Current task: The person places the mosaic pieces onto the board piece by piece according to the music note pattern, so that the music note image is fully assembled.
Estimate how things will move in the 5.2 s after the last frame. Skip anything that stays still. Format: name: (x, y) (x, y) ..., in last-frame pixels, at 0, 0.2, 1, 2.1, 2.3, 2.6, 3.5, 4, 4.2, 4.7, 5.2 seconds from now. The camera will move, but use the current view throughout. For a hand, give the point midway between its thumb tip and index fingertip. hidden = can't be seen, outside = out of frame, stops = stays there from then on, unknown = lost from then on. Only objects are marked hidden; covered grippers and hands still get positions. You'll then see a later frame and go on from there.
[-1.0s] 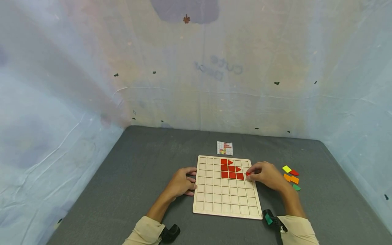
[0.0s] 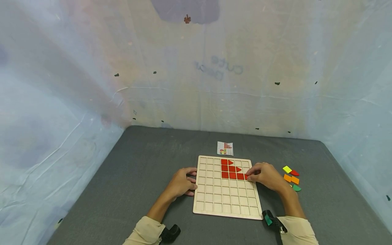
orange square mosaic piece: (295, 180) (295, 180) (295, 180) (295, 180) (296, 179) (296, 179) (286, 174) (271, 173) (267, 172) (255, 173) (244, 174)
right hand: (245, 178) (246, 177) (272, 170) (294, 178) (295, 180) (297, 181) (286, 177) (270, 175) (266, 175) (254, 175) (243, 177)

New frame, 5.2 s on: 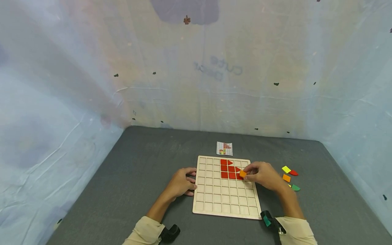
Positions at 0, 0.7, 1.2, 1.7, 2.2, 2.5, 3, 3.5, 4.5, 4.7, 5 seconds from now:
orange square mosaic piece: (243, 174) (230, 178) (226, 182) stops
right hand: (242, 176) (229, 181) (225, 183) (225, 183) (225, 184) (225, 182) (233, 176) (248, 172) (268, 177) stops

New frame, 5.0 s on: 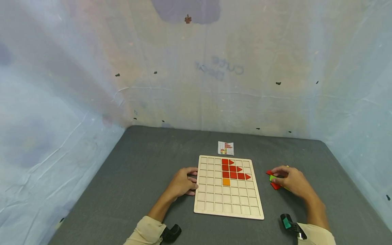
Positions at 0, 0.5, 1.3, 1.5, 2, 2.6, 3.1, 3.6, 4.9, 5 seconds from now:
light green square mosaic piece: (273, 178) (274, 178) (268, 175) (264, 176) (252, 176) (239, 178) (230, 183) (227, 187) stops
right hand: (270, 178) (273, 179) (266, 178) (261, 178) (250, 178) (236, 181) (228, 186) (224, 190) (227, 187) (228, 186)

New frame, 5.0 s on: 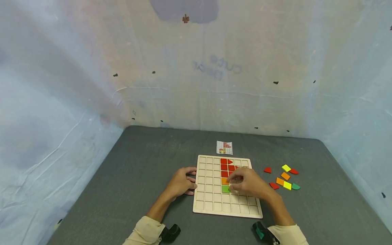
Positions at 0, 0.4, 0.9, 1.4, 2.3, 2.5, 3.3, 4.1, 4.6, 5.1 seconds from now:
orange square mosaic piece: (280, 181) (280, 181) hidden hidden (280, 181) (281, 181) (281, 180) (267, 180) (255, 181) (244, 183)
right hand: (226, 185) (233, 178) (246, 174) (264, 175) (277, 181) (277, 181) (277, 182) (263, 182) (252, 182) (241, 185)

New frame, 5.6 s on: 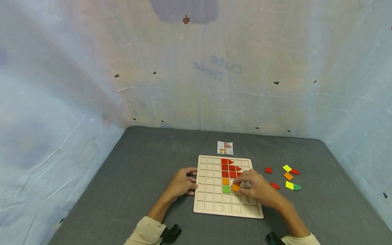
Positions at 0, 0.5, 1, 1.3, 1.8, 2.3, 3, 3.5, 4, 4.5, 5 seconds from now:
orange square mosaic piece: (236, 187) (229, 193) (228, 196) stops
right hand: (232, 189) (226, 195) (223, 198) (223, 198) (224, 198) (231, 192) (254, 180) (266, 179) (271, 182) (273, 185) (270, 191)

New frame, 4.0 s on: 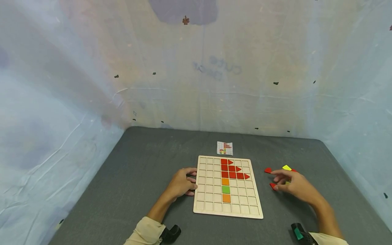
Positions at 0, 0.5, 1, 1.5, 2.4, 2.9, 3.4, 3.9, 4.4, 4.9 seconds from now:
red pointed mosaic piece: (273, 186) (274, 188) (271, 191) (269, 190) (260, 186) (248, 188) (237, 194) (230, 199) (227, 205) (226, 207)
right hand: (271, 182) (272, 185) (270, 191) (268, 193) (257, 187) (244, 191) (234, 196) (226, 202) (223, 207) (225, 208)

